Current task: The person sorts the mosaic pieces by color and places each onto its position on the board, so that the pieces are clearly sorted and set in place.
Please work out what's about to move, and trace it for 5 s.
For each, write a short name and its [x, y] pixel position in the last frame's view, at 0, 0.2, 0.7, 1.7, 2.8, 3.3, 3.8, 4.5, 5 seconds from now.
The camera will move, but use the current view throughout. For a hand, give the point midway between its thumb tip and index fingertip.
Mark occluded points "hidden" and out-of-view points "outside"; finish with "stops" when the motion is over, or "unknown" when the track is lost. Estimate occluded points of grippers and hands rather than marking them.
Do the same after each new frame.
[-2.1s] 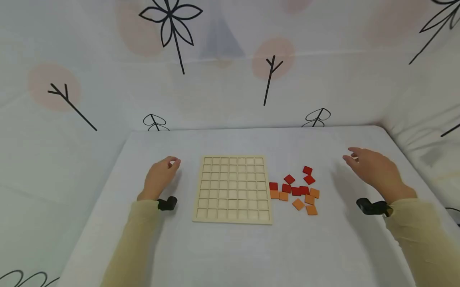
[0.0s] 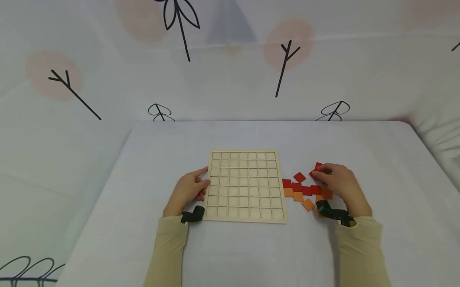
red square mosaic tile: [315, 174] [310, 169] [287, 166] [254, 169] [224, 166] [219, 169] [218, 170] stops
right hand: [322, 173] [317, 167] [294, 163] [262, 168] [232, 165] [227, 169] [226, 170] stops

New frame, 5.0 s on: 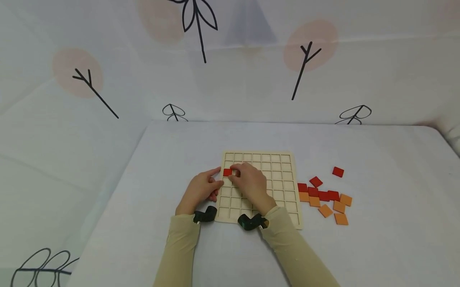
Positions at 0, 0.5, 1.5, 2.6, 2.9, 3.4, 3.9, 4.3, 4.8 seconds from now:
red square mosaic tile: [338, 171] [338, 171] [338, 171] hidden hidden [338, 171] [339, 171] [335, 169] [330, 166]
right hand: [237, 174] [237, 174] [269, 161] [322, 158] [337, 161] [349, 167] [346, 172] [343, 171] [341, 164]

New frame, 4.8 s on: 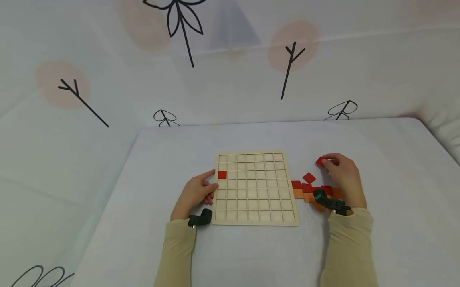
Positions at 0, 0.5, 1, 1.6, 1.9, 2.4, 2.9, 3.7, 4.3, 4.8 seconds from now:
red square mosaic tile: [321, 162] [311, 156] [292, 155] [269, 159] [263, 162] [251, 166] [243, 170] [236, 174] stops
right hand: [332, 159] [320, 153] [302, 151] [278, 156] [271, 159] [260, 163] [250, 168] [243, 171] [242, 172] [240, 173]

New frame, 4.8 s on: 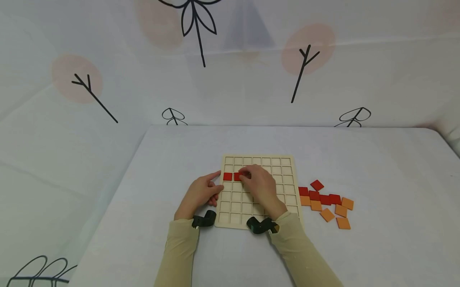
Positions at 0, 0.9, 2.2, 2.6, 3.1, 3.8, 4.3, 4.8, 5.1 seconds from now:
right hand: [247, 175] [245, 177] [260, 169] [273, 168] [292, 170] [313, 175] [322, 182] stops

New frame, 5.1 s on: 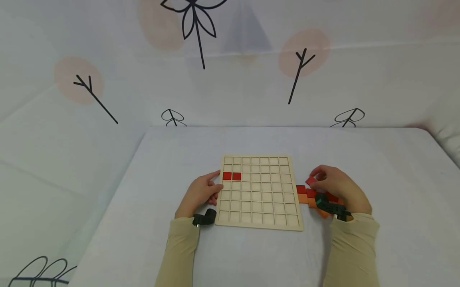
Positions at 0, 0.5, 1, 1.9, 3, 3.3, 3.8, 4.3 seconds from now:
red square mosaic tile: [311, 181] [309, 180] [308, 173] [298, 170] [284, 171] [279, 172] [272, 172] [266, 171]
right hand: [318, 183] [315, 181] [314, 172] [305, 170] [292, 172] [286, 172] [279, 172] [273, 172]

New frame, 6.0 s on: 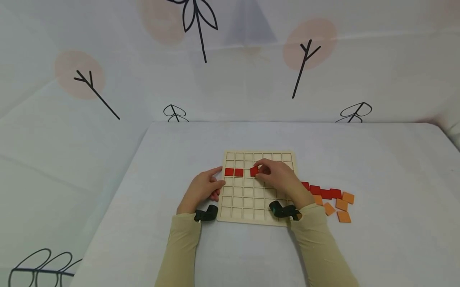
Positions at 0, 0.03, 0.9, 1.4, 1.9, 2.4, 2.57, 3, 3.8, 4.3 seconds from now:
right hand: [261, 173] [261, 172] [258, 174] [257, 174] [259, 173] [262, 171] [265, 169] [280, 171] [300, 173] [307, 181]

